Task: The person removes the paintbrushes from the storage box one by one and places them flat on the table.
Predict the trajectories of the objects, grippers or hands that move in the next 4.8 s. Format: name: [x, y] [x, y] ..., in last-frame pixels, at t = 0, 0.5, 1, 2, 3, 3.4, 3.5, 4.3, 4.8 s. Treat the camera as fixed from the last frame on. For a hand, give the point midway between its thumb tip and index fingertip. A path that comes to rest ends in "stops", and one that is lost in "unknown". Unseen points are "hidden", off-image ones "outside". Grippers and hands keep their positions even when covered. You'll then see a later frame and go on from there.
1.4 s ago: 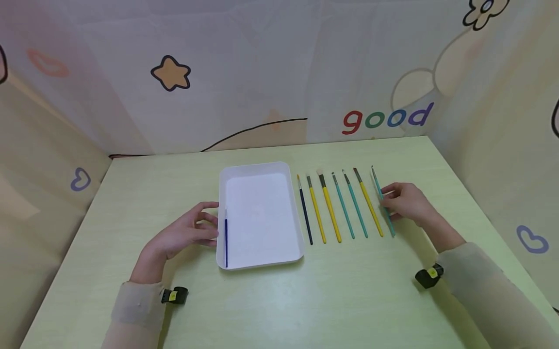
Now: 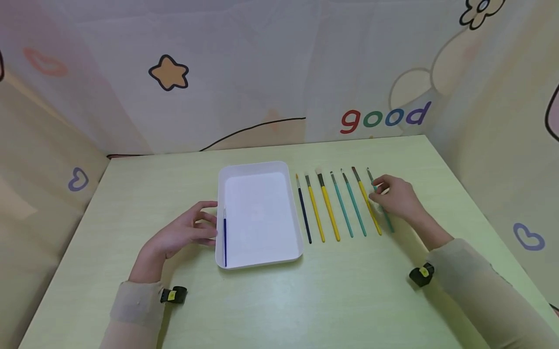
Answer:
thin blue paintbrush: [224, 237] [224, 237] [224, 237] [224, 237] [224, 237] [225, 237] [225, 237] [233, 234] [247, 229]
right hand: [367, 190] [332, 189] [297, 196] [248, 213] [237, 216] [230, 225] [229, 226] [236, 222] [248, 218]

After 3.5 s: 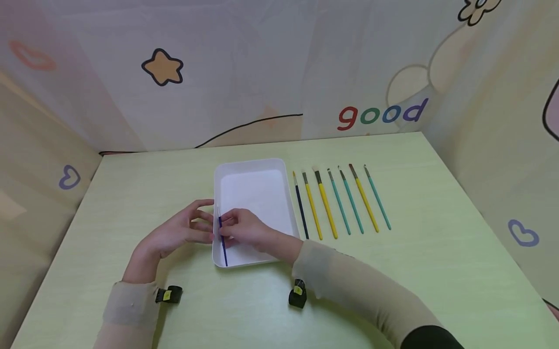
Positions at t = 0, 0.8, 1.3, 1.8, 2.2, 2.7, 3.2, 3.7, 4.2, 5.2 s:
thin blue paintbrush: [222, 236] [230, 233] [243, 228] [263, 226] [281, 221] [304, 212] [333, 202] [357, 194] [372, 191] [388, 195]
right hand: [226, 224] [233, 220] [245, 216] [263, 213] [280, 208] [301, 199] [329, 190] [351, 184] [365, 182] [379, 186]

